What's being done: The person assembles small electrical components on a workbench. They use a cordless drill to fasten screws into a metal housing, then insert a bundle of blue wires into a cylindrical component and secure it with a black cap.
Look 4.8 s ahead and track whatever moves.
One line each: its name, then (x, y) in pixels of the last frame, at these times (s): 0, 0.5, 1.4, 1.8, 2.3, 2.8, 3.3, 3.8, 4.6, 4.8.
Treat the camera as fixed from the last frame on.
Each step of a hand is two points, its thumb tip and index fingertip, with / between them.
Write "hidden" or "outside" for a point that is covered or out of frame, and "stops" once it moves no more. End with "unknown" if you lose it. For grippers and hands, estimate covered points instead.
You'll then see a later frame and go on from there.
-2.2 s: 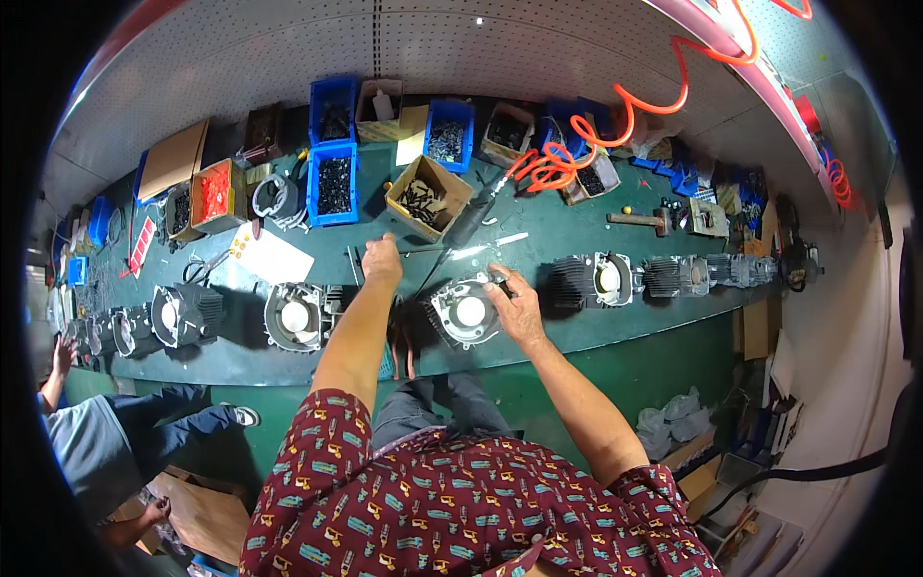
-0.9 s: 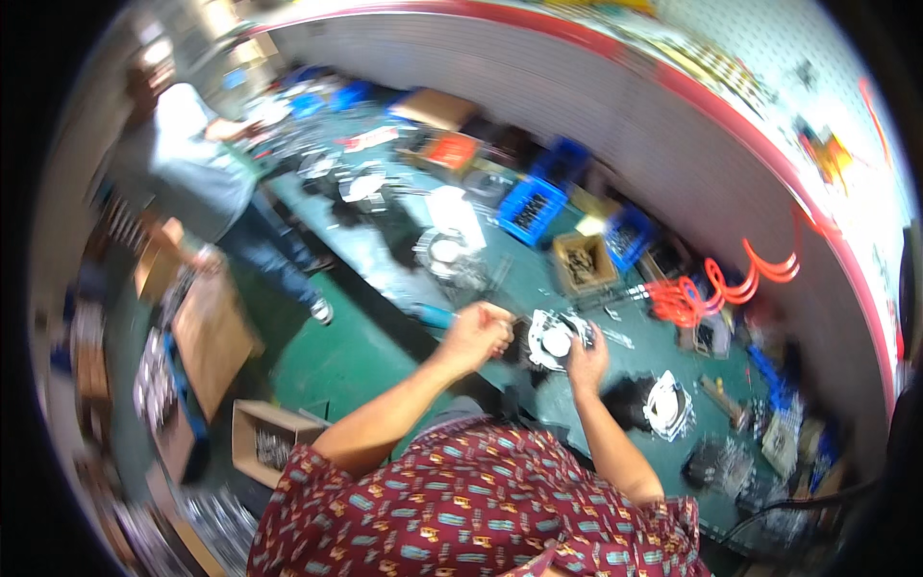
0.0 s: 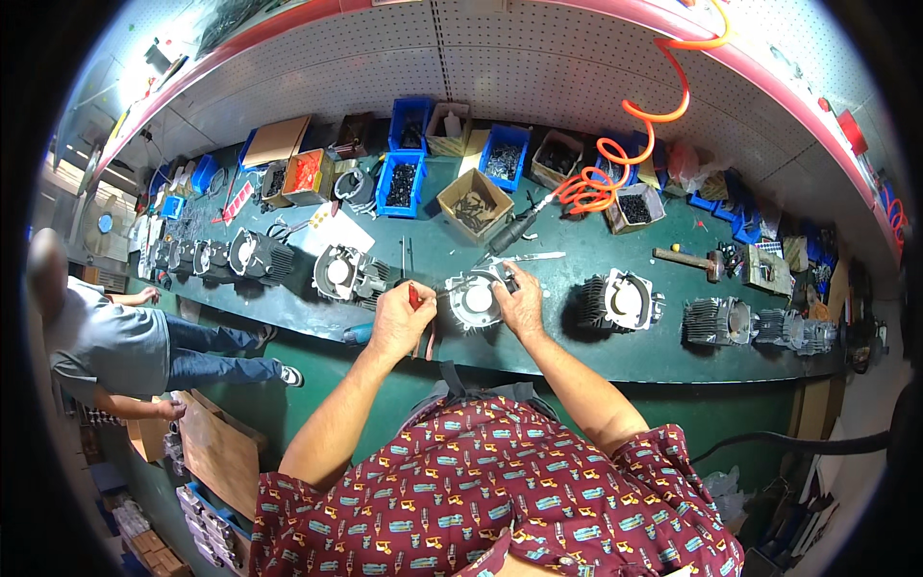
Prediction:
red T-handle hex wrench: (425, 294) (474, 245) (479, 274) (460, 253) (470, 260) (464, 265) (442, 250) (448, 250) (475, 251) (459, 240)
left hand: (431, 304)/(428, 300) (476, 254)/(463, 259) (484, 280)/(470, 266) (464, 237)/(449, 226) (467, 234)/(464, 236) (474, 243)/(470, 247) (467, 237)/(458, 235) (468, 252)/(464, 239) (481, 264)/(483, 254) (476, 242)/(476, 232)

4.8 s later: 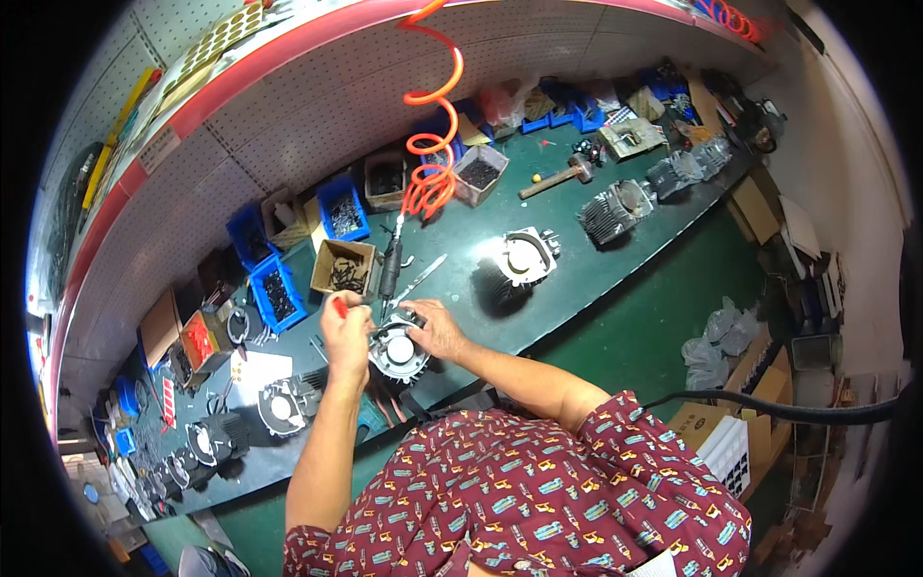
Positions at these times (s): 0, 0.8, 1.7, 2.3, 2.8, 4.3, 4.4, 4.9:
red T-handle hex wrench: (350, 313) (471, 275) (451, 290) stops
teal cordless drill: (366, 418) (366, 418) (366, 418) (361, 408) (365, 439) (549, 279) (557, 258) (567, 221)
left hand: (363, 308)/(357, 300) (485, 262)/(485, 255) (466, 398)/(464, 380) (356, 431)/(340, 410) (370, 441)/(348, 433) (548, 314)/(526, 305) (548, 298)/(528, 286) (557, 268)/(534, 255)
right hand: (411, 330)/(403, 305) (558, 254)/(557, 249) (543, 250)/(543, 230) (549, 248)/(548, 228) (539, 250)/(537, 233) (535, 252)/(526, 237) stops

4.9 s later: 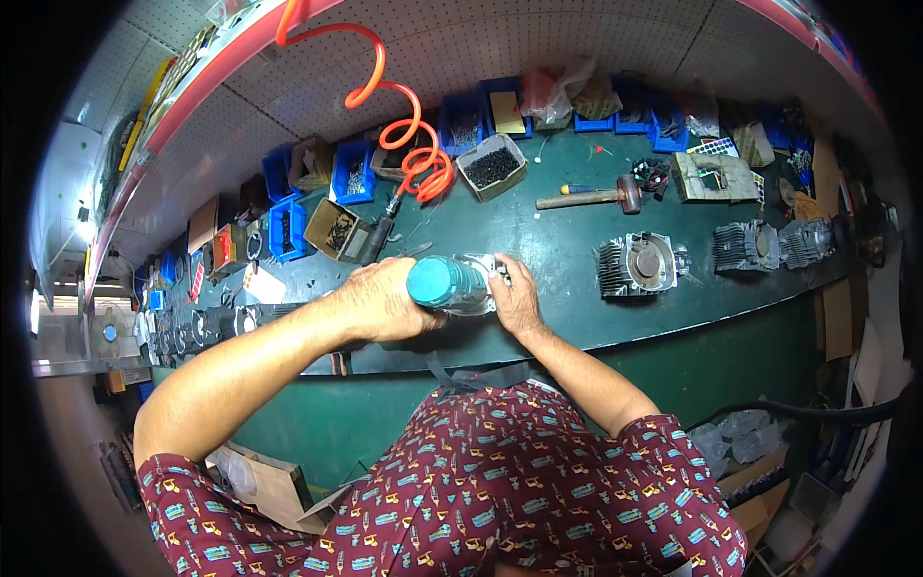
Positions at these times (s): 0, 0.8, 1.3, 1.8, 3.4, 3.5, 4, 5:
teal cordless drill: (444, 283) (449, 288) (362, 335) (432, 336) (425, 341) stops
black pneumatic screwdriver with orange coiled hose: (379, 237) (379, 237) (379, 237) (379, 237) (324, 220) (301, 221) (296, 298) (356, 284)
left hand: (437, 325)/(435, 296) (430, 327)/(425, 307) (388, 355)/(376, 335) (429, 356)/(415, 329) (330, 201)/(316, 186) (306, 197)/(289, 176) (301, 336)/(327, 280) (359, 255)/(357, 245)
right hand: (495, 276)/(499, 256) (494, 273)/(495, 255) (495, 274)/(496, 255) (507, 271)/(509, 254) (465, 269)/(481, 237) (378, 268)/(392, 228) (319, 329)/(339, 325) (400, 319)/(402, 277)

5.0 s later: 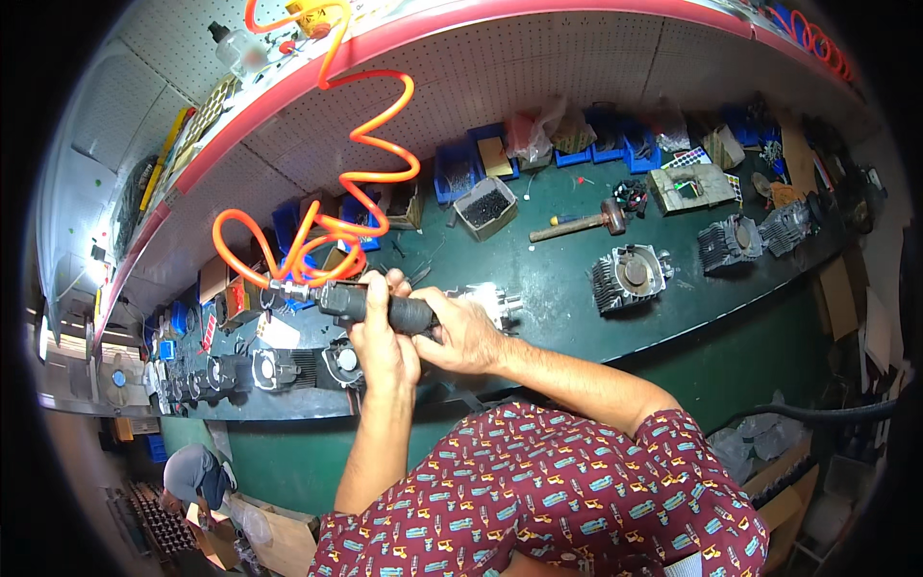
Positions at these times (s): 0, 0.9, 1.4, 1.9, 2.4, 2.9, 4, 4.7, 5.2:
black pneumatic screwdriver with orange coiled hose: (378, 307) (364, 311) (399, 311) (404, 298) (403, 304) (377, 305) (413, 278) (420, 263) (382, 332)
left hand: (379, 282)/(375, 276) (381, 287)/(375, 283) (429, 300)/(419, 287) (434, 295)/(427, 275) (436, 296)/(420, 284) (414, 285)/(405, 274) (446, 271)/(440, 250) (458, 261)/(452, 253) (415, 317)/(405, 305)
right hand: (418, 339)/(417, 302) (500, 305)/(503, 285) stops

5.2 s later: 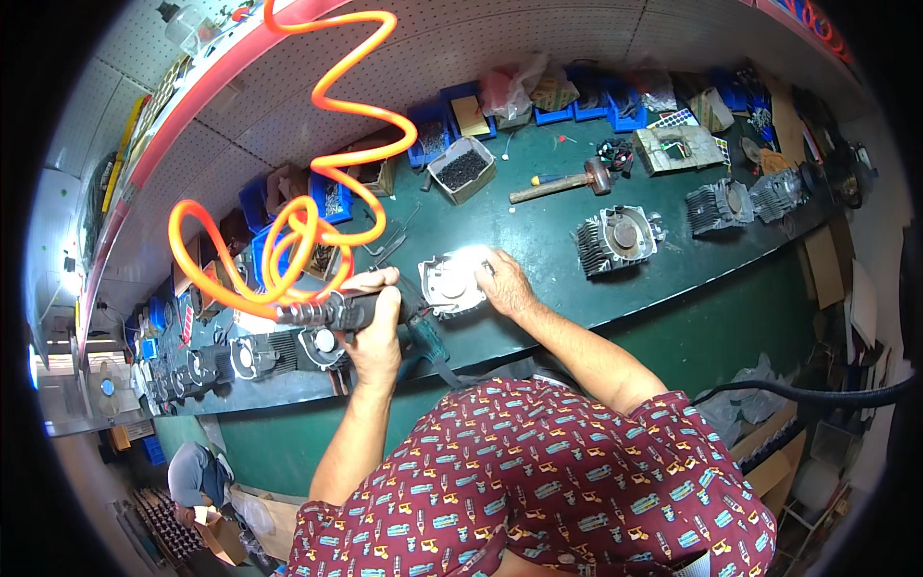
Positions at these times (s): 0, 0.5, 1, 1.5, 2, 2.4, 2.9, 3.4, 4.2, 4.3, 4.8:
black pneumatic screwdriver with orange coiled hose: (356, 310) (363, 328) (395, 315) (414, 310) (392, 313) (395, 308) (459, 266) (421, 288) (387, 283) (398, 279) (557, 233)
left hand: (391, 292)/(379, 280) (400, 305)/(390, 291) (440, 298)/(430, 282) (451, 298)/(441, 287) (429, 290)/(409, 276) (429, 286)/(403, 274) (491, 268)/(484, 244) (458, 273)/(448, 264) (428, 263)/(409, 242) (435, 259)/(420, 236) (579, 214)/(554, 195)
right hand: (479, 271)/(480, 248) (480, 270)/(480, 249) (474, 271)/(478, 249) (473, 270)/(476, 250) (474, 269)/(479, 247) (477, 272)/(479, 251) (469, 270)/(475, 247) (468, 274)/(474, 256) (491, 264)/(498, 242) (528, 259)/(530, 246) (638, 228)/(646, 207)

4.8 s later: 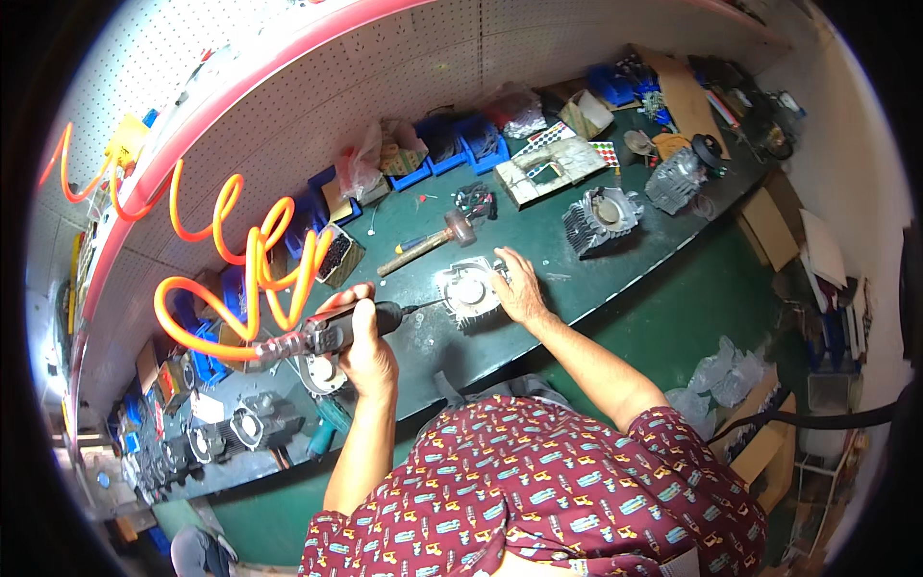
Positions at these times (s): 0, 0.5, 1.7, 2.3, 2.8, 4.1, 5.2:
black pneumatic screwdriver with orange coiled hose: (348, 329) (384, 319) (406, 281) (417, 281) (432, 282) (494, 273) (410, 327)
left hand: (365, 305)/(340, 295) (403, 294)/(380, 290) (439, 274)/(427, 261) (447, 271)/(435, 261) (471, 270)/(453, 257) (518, 273)/(513, 259) (439, 308)/(418, 295)
right hand: (493, 276)/(500, 250) (491, 283)/(491, 259) (487, 287)/(486, 262) (491, 283)/(489, 261) (493, 281)/(489, 259) (490, 285)/(484, 268) (490, 280)/(489, 261)

